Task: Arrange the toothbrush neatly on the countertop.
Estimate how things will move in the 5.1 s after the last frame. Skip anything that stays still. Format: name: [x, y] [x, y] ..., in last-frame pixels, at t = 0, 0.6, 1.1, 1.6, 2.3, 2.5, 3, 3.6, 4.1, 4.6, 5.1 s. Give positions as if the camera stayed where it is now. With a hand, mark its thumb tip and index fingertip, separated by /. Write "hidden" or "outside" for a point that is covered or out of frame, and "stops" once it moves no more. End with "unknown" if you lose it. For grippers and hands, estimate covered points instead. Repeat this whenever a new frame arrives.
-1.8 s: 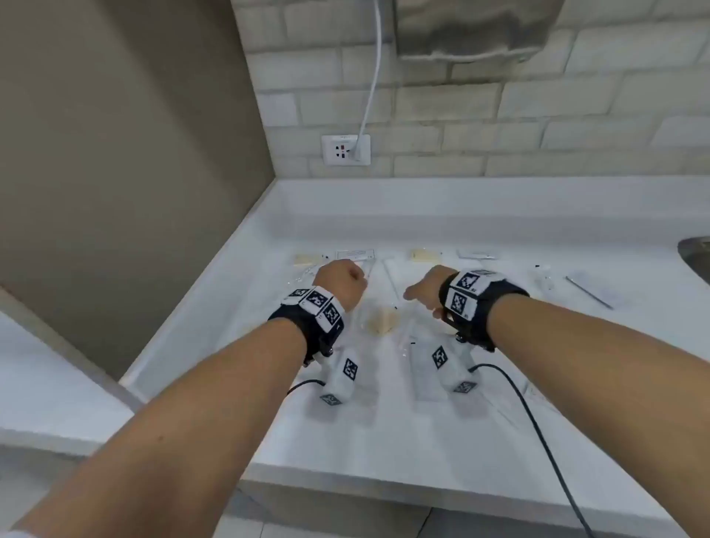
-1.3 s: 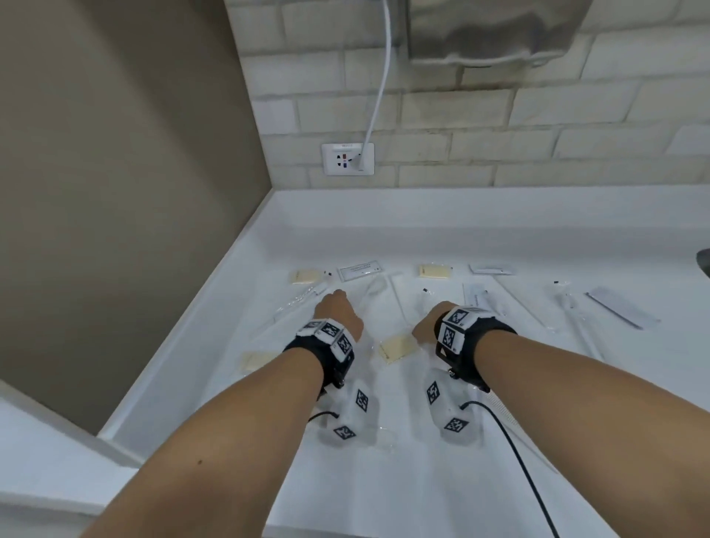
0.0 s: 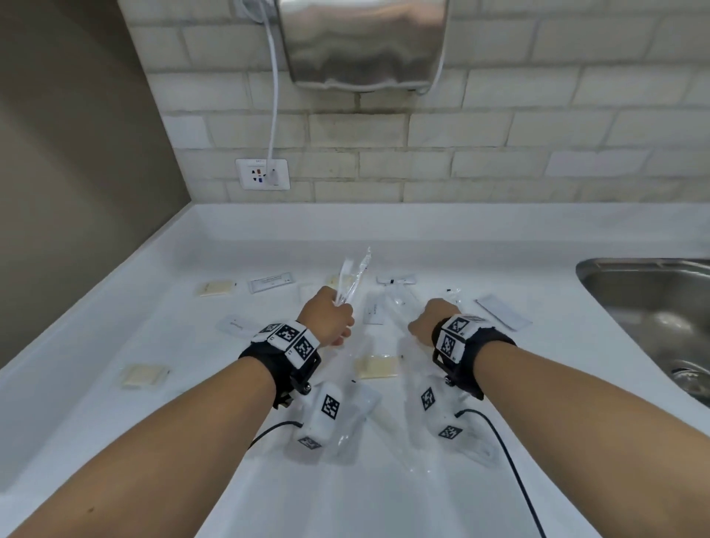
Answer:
bunch of wrapped toothbrushes: [351, 282] [395, 309] [386, 303] [268, 293] [178, 265] [175, 263] [186, 282] [215, 281] [240, 263] [251, 263] [259, 264]
white toothpaste sachet: [271, 282] [271, 282] [271, 282] [256, 282] [236, 283] [247, 291] [280, 313] [259, 386] hidden hidden hidden
left hand: [346, 307]/[343, 299] [403, 336]/[393, 330] [388, 306]/[376, 309] [293, 292]/[282, 283] [193, 267]/[172, 257] [188, 264]/[164, 253] [199, 286]/[184, 273] [228, 287]/[217, 274] [239, 270]/[244, 277] [234, 268]/[240, 264] [231, 259]/[240, 255]
right hand: [416, 326]/[426, 324] [467, 343]/[480, 327] [397, 307]/[404, 293] [274, 277]/[272, 284] [212, 295]/[230, 270] [208, 310]/[213, 285] [222, 363]/[217, 327] [230, 267]/[251, 280] [247, 264]/[254, 264] [256, 259]/[271, 263] [279, 258]/[302, 252]

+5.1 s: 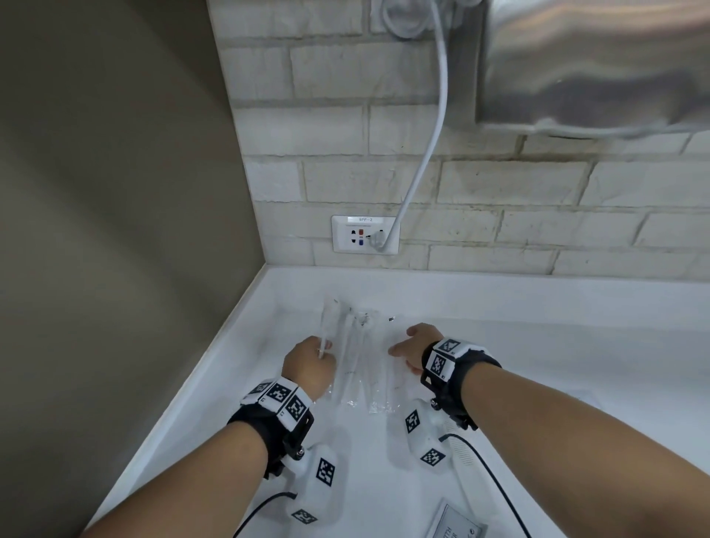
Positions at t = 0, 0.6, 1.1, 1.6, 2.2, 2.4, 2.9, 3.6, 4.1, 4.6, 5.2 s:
bunch of wrapped toothbrushes: [357, 357] [340, 355] [335, 354] [331, 358] [332, 355] [330, 352] [325, 349] [323, 348] [322, 346] [347, 347] [349, 344]
left hand: [324, 354]/[332, 345] [306, 350]/[291, 338] [289, 353]/[295, 342] [317, 379]/[310, 367] [297, 365]/[301, 341] [299, 365]/[297, 348] [287, 361]/[279, 369] [287, 355]/[287, 340] [286, 351]/[283, 332] [356, 365]/[350, 350] [348, 358]/[344, 338]
right hand: [384, 351]/[407, 336] [344, 372]/[346, 345] [328, 371]/[330, 351] [315, 370]/[326, 349] [332, 384]/[329, 360] [323, 382]/[322, 355] [305, 397]/[315, 357] [315, 387]/[320, 351] [317, 385]/[321, 345] [369, 380]/[372, 361] [375, 397]/[364, 356]

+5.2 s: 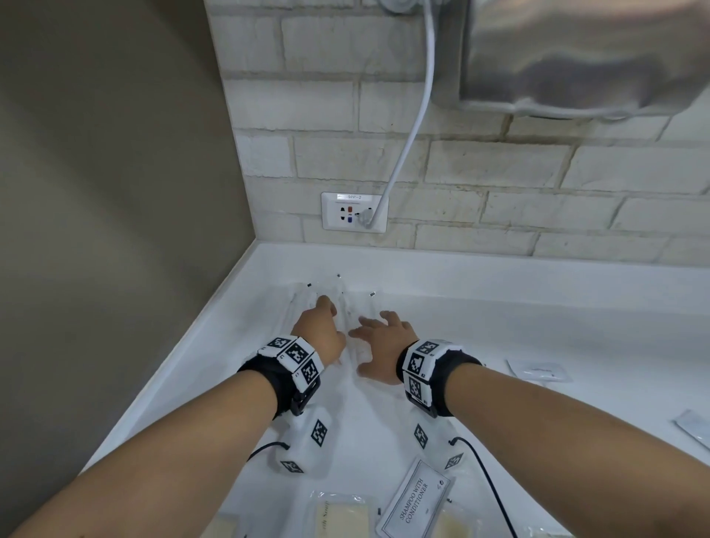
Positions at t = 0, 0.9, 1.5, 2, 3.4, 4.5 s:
left hand: [335, 330]/[332, 312] [347, 350]/[336, 343] [365, 352]/[363, 334] [366, 350]/[368, 329] [311, 343]/[310, 322] [305, 351]/[306, 332]
right hand: [359, 366]/[350, 329] [360, 365]/[356, 332] [377, 369]/[372, 333] [383, 358]/[379, 325] [327, 357]/[331, 330] [342, 395]/[344, 359]

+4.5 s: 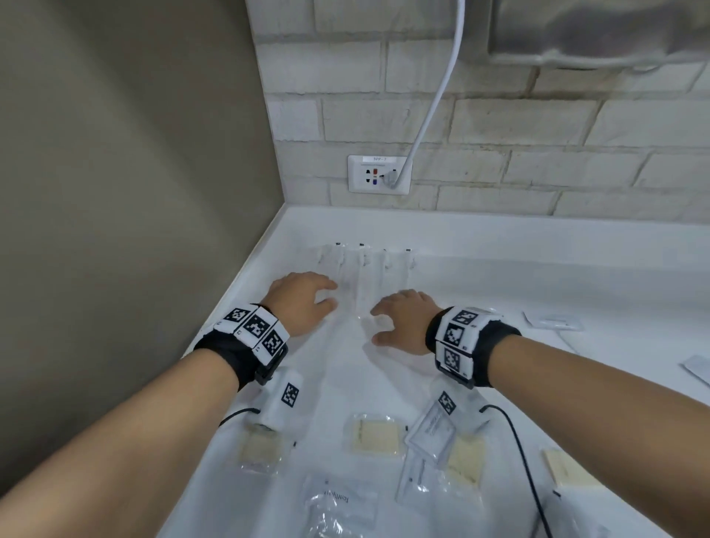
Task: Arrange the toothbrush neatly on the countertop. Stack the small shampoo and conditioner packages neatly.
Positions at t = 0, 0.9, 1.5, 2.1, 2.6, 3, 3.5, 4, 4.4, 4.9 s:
white shampoo and conditioner sachet: [433, 430] [435, 433] [404, 438] [436, 435] [545, 442] [578, 453] [591, 451] [573, 467] [566, 455] [551, 455]
white shampoo and conditioner sachet: hidden hidden hidden hidden outside outside [517, 470] [544, 458] [571, 468] [584, 483]
comb in clear wrapper: hidden outside outside [391, 510] [458, 418] [440, 439] stops
white toothpaste sachet: [418, 477] [384, 442] [370, 415] stops
left hand: [337, 298]/[336, 284] [379, 469]/[377, 442] outside/[379, 512] [378, 527]/[369, 493] [446, 434]/[431, 413] outside [518, 471]/[509, 476] [572, 462]/[553, 436] [606, 438]/[612, 453] [611, 470]/[614, 461]
right hand: [371, 336]/[371, 308] [448, 451]/[443, 430] [415, 454]/[420, 441] [447, 446]/[452, 436] [586, 452]/[581, 451] [620, 456]/[614, 452] [641, 457]/[637, 461] [616, 477]/[606, 478] [608, 480]/[629, 435] [670, 461]/[650, 446]

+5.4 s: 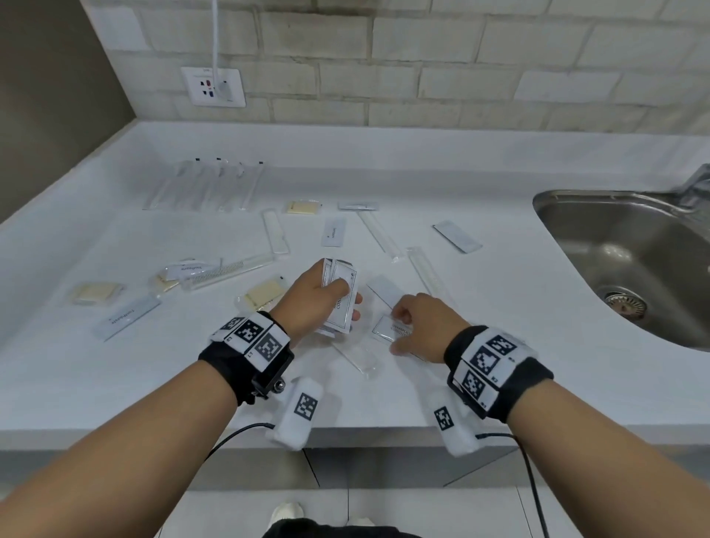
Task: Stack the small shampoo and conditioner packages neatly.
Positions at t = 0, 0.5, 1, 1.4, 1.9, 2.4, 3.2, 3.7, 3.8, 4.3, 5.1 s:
white shampoo and conditioner sachet: [338, 295] [325, 303] [344, 287] [366, 284] [349, 283] [323, 260] [349, 241] [337, 242] [332, 243] [304, 240] [244, 241]
white shampoo and conditioner sachet: [390, 328] [368, 331] [353, 285] hidden hidden hidden hidden hidden hidden hidden hidden
white shampoo and conditioner sachet: hidden hidden hidden [478, 327] [396, 282] [364, 242] [357, 241] [343, 242] [338, 242] hidden hidden
white shampoo and conditioner sachet: [457, 236] [457, 236] [457, 236] [457, 236] [457, 236] [457, 236] [434, 233] [419, 232] [405, 225] [341, 228] [251, 245]
left hand: [346, 285]/[354, 274] [329, 295]/[338, 287] [365, 262]/[370, 272] [373, 272]/[381, 277] [354, 271]/[370, 272] [326, 243]/[339, 242] [355, 222]/[357, 231] [340, 224]/[344, 228] [335, 226]/[339, 229] [308, 223]/[310, 218] [249, 220]/[261, 227]
right hand: [391, 349]/[394, 315] [376, 335]/[365, 327] [370, 289]/[354, 282] [487, 347]/[477, 319] [392, 284]/[390, 275] [367, 243]/[359, 228] [384, 229]/[391, 215] [424, 236]/[430, 237] [413, 224]/[423, 225] [346, 214]/[337, 215] [250, 232]/[257, 198]

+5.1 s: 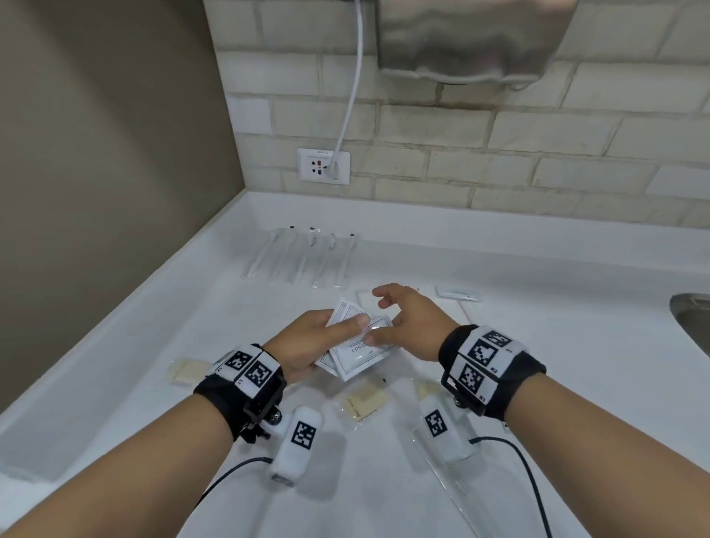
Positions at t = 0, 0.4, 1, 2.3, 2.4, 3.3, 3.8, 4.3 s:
white shampoo and conditioner sachet: [355, 342] [352, 328] [367, 352] [375, 298] [387, 269] [403, 242] stops
left hand: [366, 322]/[373, 326] [355, 359]/[354, 320] [357, 369]/[361, 340] [365, 305]/[356, 299] [377, 273]/[368, 267] [399, 240]/[386, 242] [403, 253]/[387, 237] [394, 248]/[383, 233]
right hand: [363, 334]/[369, 293] [362, 356]/[343, 299] [371, 364]/[371, 350] [382, 305]/[393, 291] [392, 275]/[403, 265] [402, 241]/[418, 245] [406, 252]/[424, 249] [409, 258]/[419, 251]

